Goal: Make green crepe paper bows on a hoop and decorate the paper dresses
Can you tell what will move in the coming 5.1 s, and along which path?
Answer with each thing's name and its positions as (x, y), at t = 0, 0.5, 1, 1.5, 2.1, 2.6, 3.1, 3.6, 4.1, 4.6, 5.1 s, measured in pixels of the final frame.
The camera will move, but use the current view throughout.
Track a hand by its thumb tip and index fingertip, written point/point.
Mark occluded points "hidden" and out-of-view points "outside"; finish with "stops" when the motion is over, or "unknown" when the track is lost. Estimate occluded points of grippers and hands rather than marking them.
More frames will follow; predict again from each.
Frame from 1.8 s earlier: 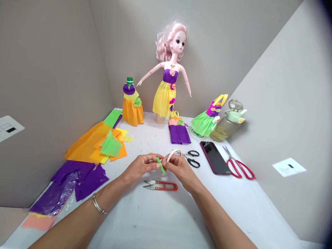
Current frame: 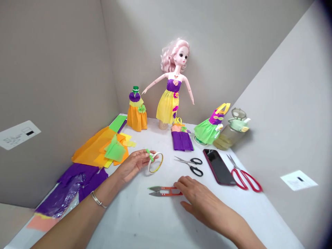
green crepe paper strip: (150, 155) (150, 157) (150, 157) (150, 157) (153, 161) (153, 161) (153, 161) (149, 156) stops
black-handled scissors: (190, 165) (190, 165) (187, 167) (173, 183) (170, 179) (171, 177) (172, 175) (177, 168) (178, 161) stops
orange thread snips: (165, 192) (164, 192) (165, 193) (165, 193) (165, 193) (165, 193) (165, 193) (165, 193) (166, 193) (175, 193) (175, 193)
left hand: (151, 155)/(152, 154) (151, 157)/(152, 156) (151, 157)/(153, 156) (151, 157)/(154, 156) (155, 161)/(160, 157) (155, 161)/(159, 157) (155, 160)/(159, 155) (150, 155)/(154, 152) (151, 156)/(152, 153) (150, 156)/(152, 154) (151, 157)/(153, 156)
right hand: (188, 200)/(179, 198) (177, 187)/(174, 188) (196, 175)/(187, 163) (179, 186)/(168, 188) (172, 177)/(164, 180) (175, 178)/(167, 175) (178, 177)/(169, 173) (181, 169)/(179, 166) (171, 194)/(171, 195) (211, 163)/(223, 156) (201, 161)/(207, 151)

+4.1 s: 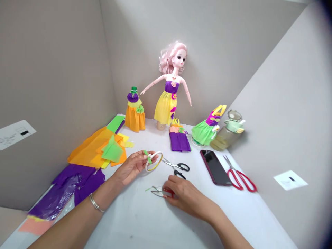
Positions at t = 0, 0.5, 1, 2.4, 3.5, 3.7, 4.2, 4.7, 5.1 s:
green crepe paper strip: (148, 156) (148, 157) (149, 158) (160, 166) (161, 169) (161, 170) (165, 171) (161, 172) (160, 171)
thin white tape roll hoop: (154, 162) (154, 162) (155, 163) (169, 183) stops
orange thread snips: (163, 194) (172, 193) (172, 193) hidden hidden hidden hidden hidden hidden
left hand: (149, 156)/(150, 154) (148, 156)/(150, 155) (149, 158)/(151, 157) (160, 166)/(159, 167) (161, 165)/(167, 169) (161, 168)/(165, 170) (161, 169)/(159, 174) (161, 171)/(160, 174) (161, 170)/(157, 173)
right hand: (169, 195)/(169, 195) (208, 164)/(220, 156) (198, 162)/(204, 152) (168, 171)/(167, 167) (171, 175)/(162, 172) (171, 175)/(161, 172) (168, 175)/(159, 173) (167, 171)/(163, 171) (164, 176)/(161, 175)

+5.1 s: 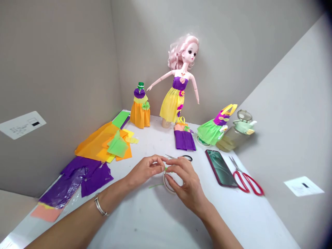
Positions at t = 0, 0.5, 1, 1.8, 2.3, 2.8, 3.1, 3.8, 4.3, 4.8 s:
green crepe paper strip: (166, 168) (171, 177) (172, 173) (166, 173) (168, 170) (164, 168) (168, 171) stops
left hand: (167, 167)/(163, 170) (169, 175)/(166, 178) (168, 171)/(166, 174) (169, 175)/(169, 176) (168, 171)/(167, 172) (163, 159)/(169, 168) (166, 165)/(166, 173) (167, 169)/(167, 173) (167, 170)/(166, 173) (165, 168)/(167, 168)
right hand: (170, 174)/(167, 172) (174, 168)/(172, 170) (171, 173)/(167, 174) (171, 172)/(170, 175) (170, 172)/(169, 172) (175, 172)/(167, 171) (174, 173)/(167, 170) (170, 170)/(170, 175) stops

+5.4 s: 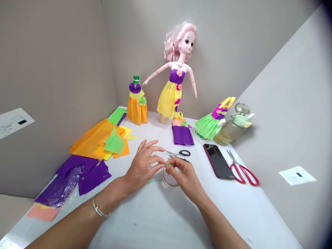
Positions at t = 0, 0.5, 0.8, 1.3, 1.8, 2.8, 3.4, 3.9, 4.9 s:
green crepe paper strip: (167, 165) (167, 164) (167, 165) (166, 165) (161, 169) (164, 160) (166, 159) (163, 162) (162, 160)

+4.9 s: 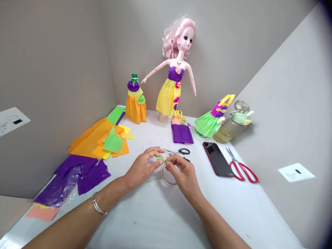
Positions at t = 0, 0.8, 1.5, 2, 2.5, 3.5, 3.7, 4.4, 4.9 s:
green crepe paper strip: (161, 159) (165, 162) (163, 161) (164, 160) (164, 160) (161, 149) (162, 149) (166, 153) (167, 158)
thin white tape roll hoop: (171, 174) (171, 173) (171, 173) (171, 173) (171, 173) (167, 168) (168, 170) (168, 163) (169, 173)
left hand: (164, 162)/(163, 162) (163, 162)/(161, 166) (162, 161)/(161, 163) (162, 155)/(162, 159) (159, 158)/(158, 162) (158, 151)/(158, 154) (158, 152)/(157, 155) (162, 156)/(163, 158) (165, 159)/(164, 162)
right hand: (168, 162)/(166, 166) (165, 165)/(162, 164) (168, 160)/(167, 162) (169, 159)/(168, 161) (173, 156)/(172, 156) (171, 162)/(170, 162) (169, 161)/(167, 162) (167, 160)/(169, 162) (171, 158)/(172, 159)

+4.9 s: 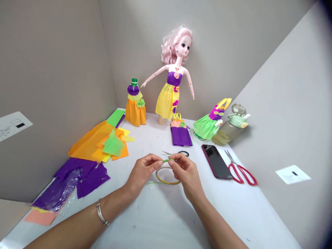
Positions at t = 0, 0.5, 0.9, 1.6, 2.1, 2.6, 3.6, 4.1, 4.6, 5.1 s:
right hand: (170, 161)/(171, 161) (168, 162)/(170, 166) (168, 164)/(167, 165) (167, 163)/(166, 164) (165, 164)/(164, 168) (166, 165)/(166, 168) (166, 165)/(166, 170) (165, 165)/(166, 169) (164, 165)/(165, 167) (163, 165)/(166, 166)

